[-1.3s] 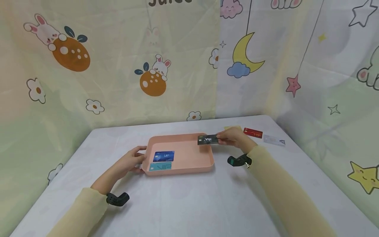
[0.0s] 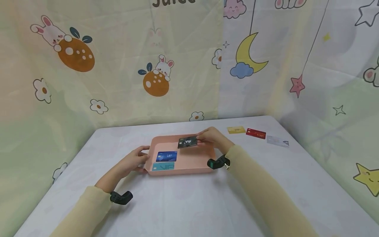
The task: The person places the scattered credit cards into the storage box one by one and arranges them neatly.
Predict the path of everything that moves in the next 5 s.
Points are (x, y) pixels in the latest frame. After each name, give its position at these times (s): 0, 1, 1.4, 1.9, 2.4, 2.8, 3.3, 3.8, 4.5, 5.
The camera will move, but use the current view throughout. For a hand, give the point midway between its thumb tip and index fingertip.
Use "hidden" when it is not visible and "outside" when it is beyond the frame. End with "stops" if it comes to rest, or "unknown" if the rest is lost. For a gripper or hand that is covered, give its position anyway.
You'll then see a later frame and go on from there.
black VIP card: (188, 142) (183, 144) (179, 145) (174, 146) (170, 146) stops
right hand: (198, 138) (194, 141) (191, 142) (187, 142) (184, 143) (184, 143) (186, 142) (186, 142) (197, 135) (209, 132)

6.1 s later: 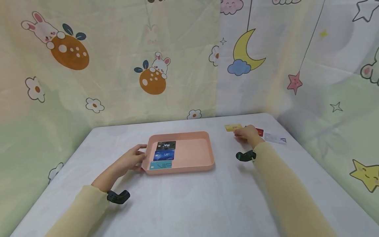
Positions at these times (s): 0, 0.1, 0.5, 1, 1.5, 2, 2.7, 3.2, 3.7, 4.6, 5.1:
white VIP card: (275, 138) (275, 138) (275, 138) (275, 138) (274, 139) (277, 139) (274, 142) (268, 142) (261, 141) (256, 140) (251, 138)
right hand: (241, 132) (245, 133) (257, 136) unknown

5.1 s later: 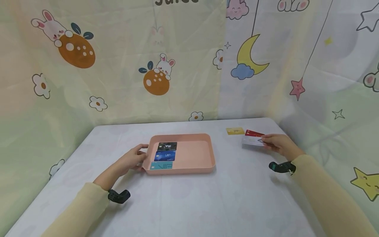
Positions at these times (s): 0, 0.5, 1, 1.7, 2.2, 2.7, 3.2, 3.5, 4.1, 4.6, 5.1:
white VIP card: (253, 141) (245, 139) (238, 138) (221, 141) (203, 146) (192, 152) (191, 157) (192, 160) (191, 163) stops
right hand: (266, 139) (259, 137) (250, 135) (232, 137) (213, 140) (203, 147) (202, 153) (201, 156) (201, 160) stops

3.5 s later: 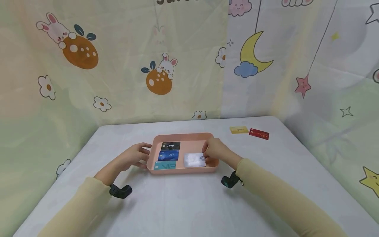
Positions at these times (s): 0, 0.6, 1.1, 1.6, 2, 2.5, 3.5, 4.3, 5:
right hand: (204, 155) (204, 159) (205, 159) (204, 159) (203, 155) (208, 147) (231, 137) (256, 132) (267, 132)

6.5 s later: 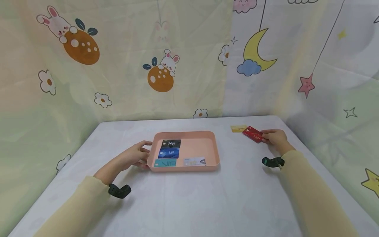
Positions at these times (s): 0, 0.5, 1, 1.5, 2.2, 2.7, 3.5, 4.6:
red VIP card: (253, 134) (247, 131) (238, 129) (226, 128) (206, 130) (198, 135) (196, 147) (194, 151)
right hand: (266, 134) (260, 131) (251, 127) (237, 126) (217, 127) (208, 132) (203, 140) (202, 142)

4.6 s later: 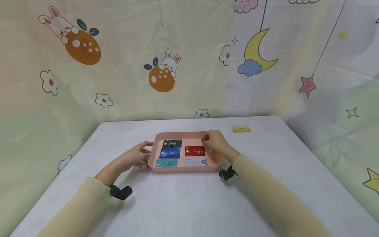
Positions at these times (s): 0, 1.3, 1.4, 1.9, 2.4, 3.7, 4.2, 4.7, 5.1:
right hand: (203, 142) (223, 128) (226, 128) (242, 126) (246, 128) (246, 131) (244, 130) (244, 128) (243, 126)

